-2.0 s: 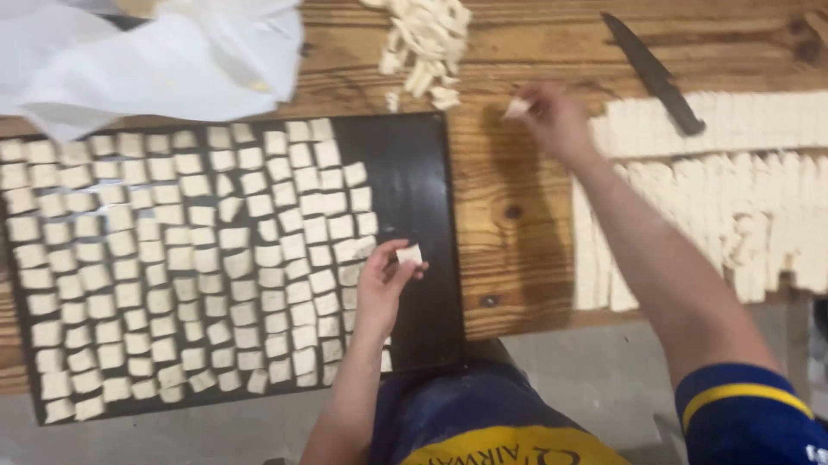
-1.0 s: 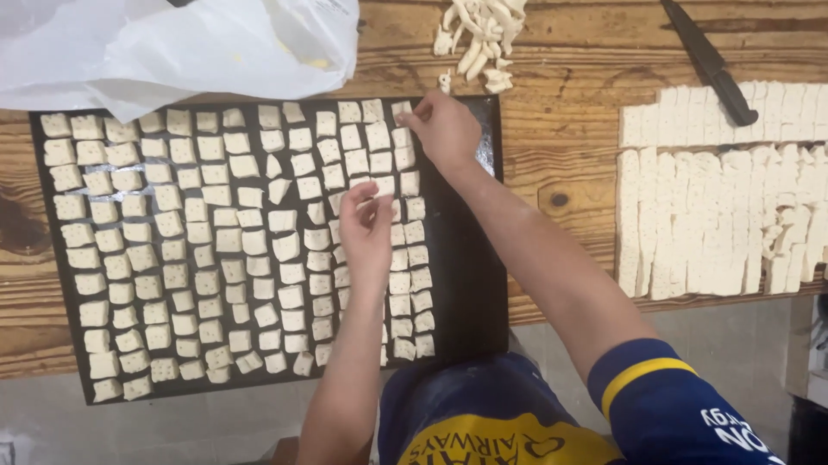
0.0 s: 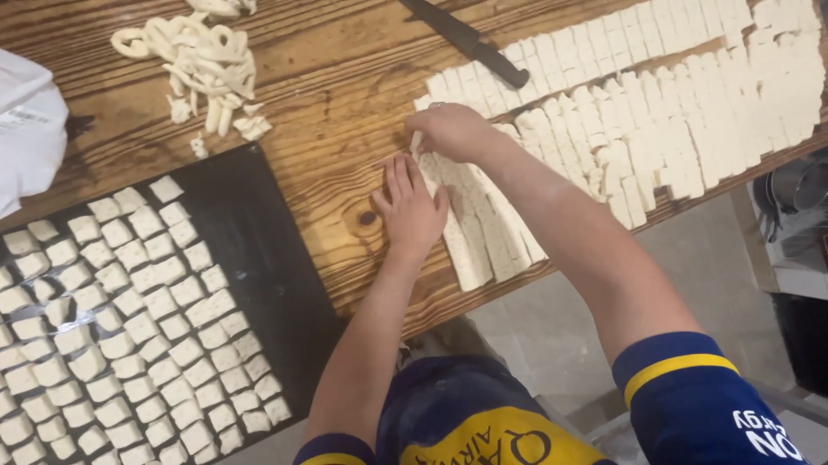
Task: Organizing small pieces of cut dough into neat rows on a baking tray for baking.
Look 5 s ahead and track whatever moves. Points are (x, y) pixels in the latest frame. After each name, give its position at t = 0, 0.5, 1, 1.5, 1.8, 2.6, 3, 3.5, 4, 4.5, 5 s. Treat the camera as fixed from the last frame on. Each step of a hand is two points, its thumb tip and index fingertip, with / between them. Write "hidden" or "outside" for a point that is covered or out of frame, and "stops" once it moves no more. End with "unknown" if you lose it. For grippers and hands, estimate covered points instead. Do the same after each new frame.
short dough strip: (424, 174) (413, 155) (343, 341) (244, 457) (263, 423) (285, 413) (286, 391) (294, 379) stops
small square dough piece: (418, 142) (498, 150) (396, 313) (302, 406) stops
long dough strip: (459, 248) (459, 248) (459, 248) (459, 248) (459, 248) (459, 248) (459, 248) (459, 248) (464, 246) (428, 257) (284, 395)
small square dough piece: hidden hidden hidden hidden hidden hidden hidden hidden hidden (447, 200) (250, 315)
left hand: (443, 192)/(410, 160) (418, 172)/(403, 146) (373, 342)/(345, 330) (266, 454)/(246, 447) (270, 446)/(263, 420) (273, 437)/(262, 423) (260, 420)/(239, 393) (351, 363)/(348, 340) (473, 268)/(452, 243) (432, 252)/(421, 223) (273, 399)/(263, 366)
right hand: (419, 155)/(412, 144) (487, 159)/(484, 137) (395, 322)/(386, 307) (288, 427)/(277, 409) (261, 452)/(255, 440) (262, 385)/(266, 368) (256, 356)/(258, 341) (418, 234)/(410, 193) (465, 231)/(458, 218) (436, 211)/(431, 192) (251, 325)/(239, 302)

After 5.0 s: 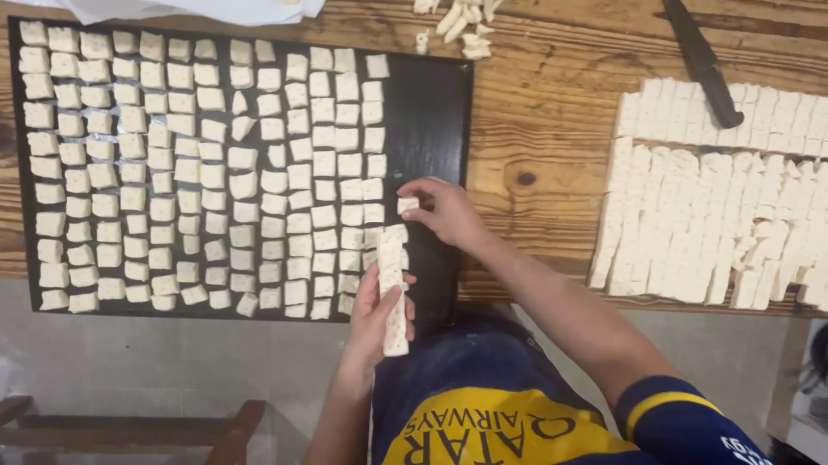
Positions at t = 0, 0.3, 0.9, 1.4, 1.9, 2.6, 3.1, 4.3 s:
long dough strip: (392, 289) (359, 274) (356, 265) (363, 250) (366, 235) (361, 215) (357, 193) hidden
small square dough piece: (408, 205) (387, 214) (382, 207) (382, 207) hidden hidden hidden hidden
left hand: (401, 285)/(393, 255) (364, 276)/(365, 245) (360, 247)/(370, 224) (364, 240)/(370, 219) (376, 226)/(373, 212) (366, 210)/(365, 192) (358, 197)/(357, 179) (369, 262)/(361, 241)
right hand: (404, 214)/(401, 190) (379, 215)/(381, 196) (380, 188)/(384, 177) (386, 161)/(386, 148) (363, 200)/(363, 192) (372, 151)/(374, 138) (383, 93)/(383, 75) (408, 292)/(406, 287)

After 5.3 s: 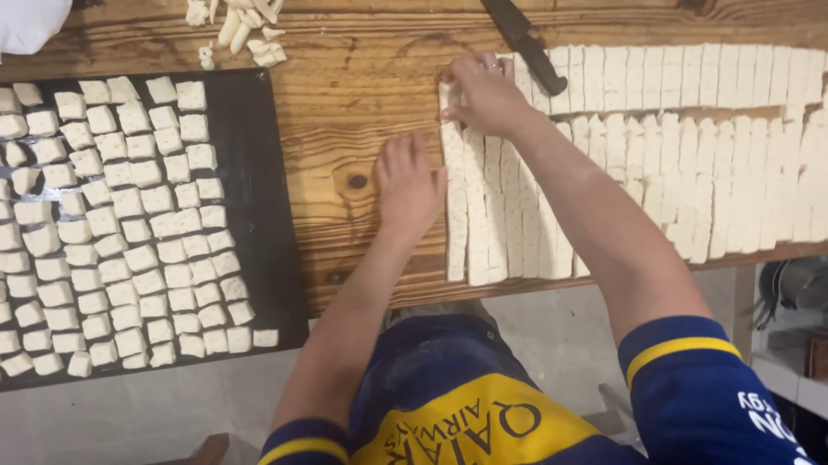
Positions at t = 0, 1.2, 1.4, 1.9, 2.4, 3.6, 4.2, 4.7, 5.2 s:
bunch of dough pieces: (450, 139) (287, 295) (222, 358) (222, 347) (222, 342) hidden hidden hidden hidden
small square dough piece: (448, 98) (349, 246) (277, 299) hidden hidden (261, 309) stops
small square dough piece: hidden hidden hidden hidden hidden (235, 231) (240, 194) stops
long dough strip: (457, 226) (457, 226) (457, 226) (457, 226) (457, 226) (457, 226) (457, 226) (469, 237) (332, 286)
left hand: (443, 167)/(419, 138) (300, 294)/(279, 267) (207, 348)/(210, 325) (225, 342)/(220, 322) (232, 345)/(233, 320) (211, 276)/(196, 254) (374, 280)/(379, 259) (464, 265)/(456, 238) (338, 260)/(340, 242)
right hand: (438, 115)/(444, 86) (341, 253)/(334, 238) (265, 309)/(251, 287) (216, 345)/(215, 326) (202, 325)/(209, 308) (216, 242)/(212, 231) (426, 207)/(428, 166) (471, 230)/(470, 211) (372, 207)/(361, 202)

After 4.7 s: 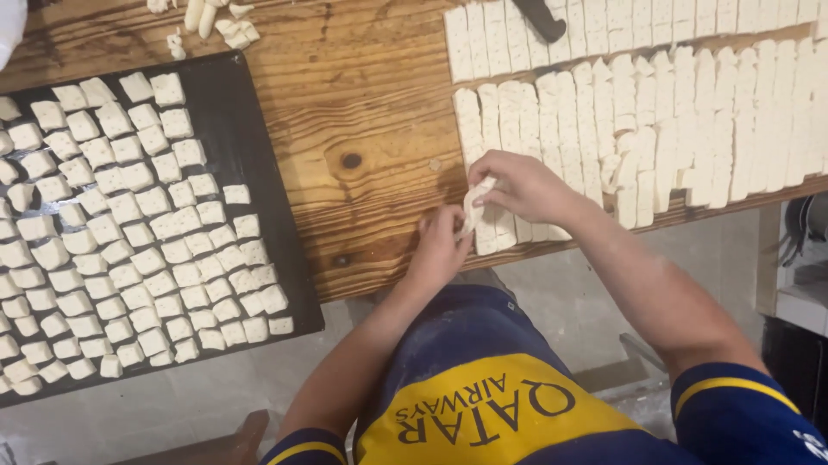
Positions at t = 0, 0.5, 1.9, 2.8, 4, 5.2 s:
long dough strip: (474, 209) (336, 273) (186, 232) (156, 213) (269, 322) hidden
small square dough piece: hidden (387, 189) (279, 138) stops
left hand: (471, 238)/(461, 212) (342, 246)/(342, 228) (183, 217)/(184, 198) (147, 205)/(159, 187) (267, 327)/(256, 309) (459, 99)/(432, 64)
right hand: (476, 203)/(472, 182) (370, 189)/(359, 185) (162, 162)/(153, 143) (142, 85)/(146, 76) (262, 321)/(260, 306) (456, 51)/(459, 26)

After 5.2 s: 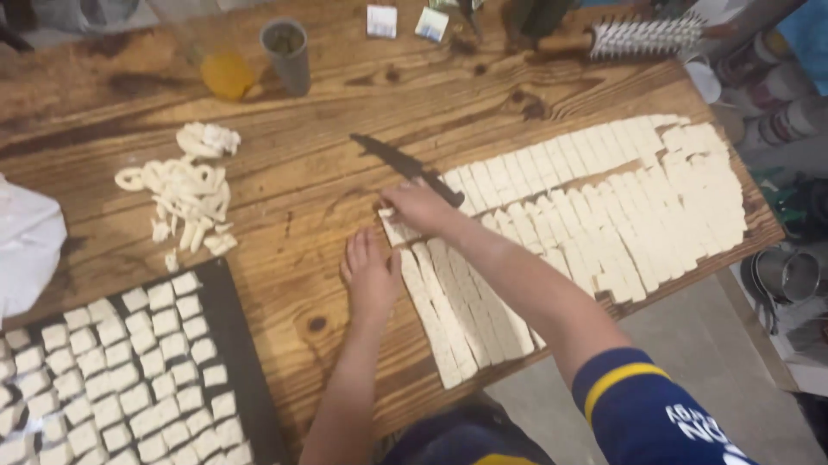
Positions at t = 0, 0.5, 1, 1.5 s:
short dough strip: (395, 230) (386, 257) outside outside
small square dough piece: (386, 212) (387, 228) (256, 403) (253, 464)
left hand: (397, 257)/(371, 236) (385, 254)/(369, 229) outside outside
right hand: (388, 223)/(386, 207) (382, 236)/(377, 220) (254, 406)/(260, 399) (254, 461)/(250, 448)

